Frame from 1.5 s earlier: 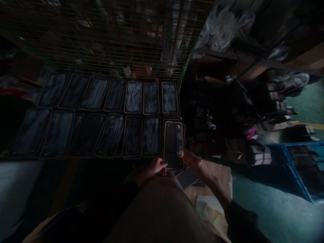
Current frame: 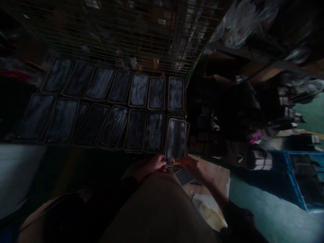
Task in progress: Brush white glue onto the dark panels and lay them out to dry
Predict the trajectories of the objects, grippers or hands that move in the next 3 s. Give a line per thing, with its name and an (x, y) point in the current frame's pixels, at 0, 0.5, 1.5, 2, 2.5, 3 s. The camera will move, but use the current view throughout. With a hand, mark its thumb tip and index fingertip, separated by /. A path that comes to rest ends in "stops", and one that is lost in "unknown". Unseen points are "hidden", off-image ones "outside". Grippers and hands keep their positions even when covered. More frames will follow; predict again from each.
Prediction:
small brush with yellow handle: (176, 163) (186, 139) (184, 128) (183, 166) (188, 163) (186, 156)
right hand: (183, 163)/(179, 161) (191, 139)/(188, 139) (187, 132)/(183, 131) (188, 169)/(183, 167) (195, 164)/(193, 163) (193, 155)/(191, 153)

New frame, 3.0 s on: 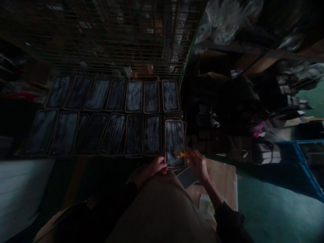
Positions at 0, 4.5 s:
dark rectangular panel with tan edge: (175, 143) (53, 134)
left hand: (169, 164)/(167, 164) (48, 152)/(50, 157)

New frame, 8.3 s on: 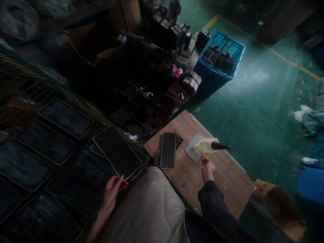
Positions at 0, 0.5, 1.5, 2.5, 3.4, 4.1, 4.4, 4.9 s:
small brush with yellow handle: (205, 157) (193, 151) (93, 138) (110, 154) (90, 138) (84, 148) (102, 172) (111, 162)
dark rectangular panel with tan edge: (117, 153) (110, 155) (100, 165) (98, 165) stops
left hand: (124, 177)/(121, 179) (120, 176)/(118, 180) (119, 178)/(118, 181) (118, 179)/(117, 182) stops
right hand: (208, 154)/(207, 155) (198, 149)/(196, 147) (98, 139)/(95, 138) (114, 154)/(113, 154) (93, 139)/(92, 139) (89, 147)/(86, 148) (107, 170)/(104, 171) (115, 158)/(113, 157)

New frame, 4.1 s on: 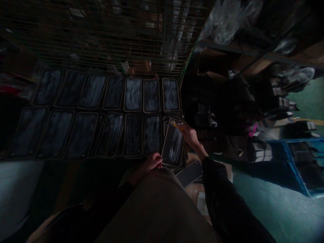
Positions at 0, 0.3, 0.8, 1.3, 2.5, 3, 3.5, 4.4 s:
small brush with yellow handle: (177, 126) (172, 150) (180, 149) (180, 135) (188, 149) (176, 168) (180, 150) (202, 136)
left hand: (164, 160)/(161, 159) (164, 159)/(161, 159) (164, 159)/(161, 159) (164, 159)/(160, 159) (165, 159)/(161, 159) (164, 159)/(161, 160) (165, 159)/(162, 159) (170, 159)/(171, 155)
right hand: (180, 129)/(177, 127) (177, 152)/(173, 150) (186, 151)/(183, 148) (185, 136)/(181, 134) (195, 154)/(191, 150) (184, 171)/(180, 168) (187, 153)/(183, 150) (210, 143)/(207, 139)

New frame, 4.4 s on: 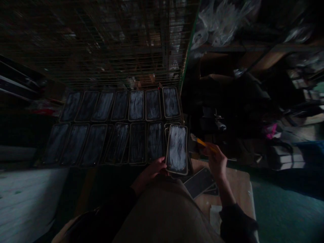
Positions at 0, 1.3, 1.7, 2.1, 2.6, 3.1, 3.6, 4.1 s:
small brush with yellow handle: (200, 141) (202, 161) (200, 163) (199, 164) (197, 166) (192, 152) (182, 135) (183, 165)
dark rectangular panel with tan edge: (178, 149) (115, 144) stops
left hand: (169, 166)/(171, 162) (98, 161)/(100, 160) (98, 160)/(97, 160) (97, 164)/(97, 161) (167, 165)/(167, 164) (168, 171)/(165, 172) stops
right hand: (208, 148)/(206, 144) (192, 165)/(195, 159) unknown

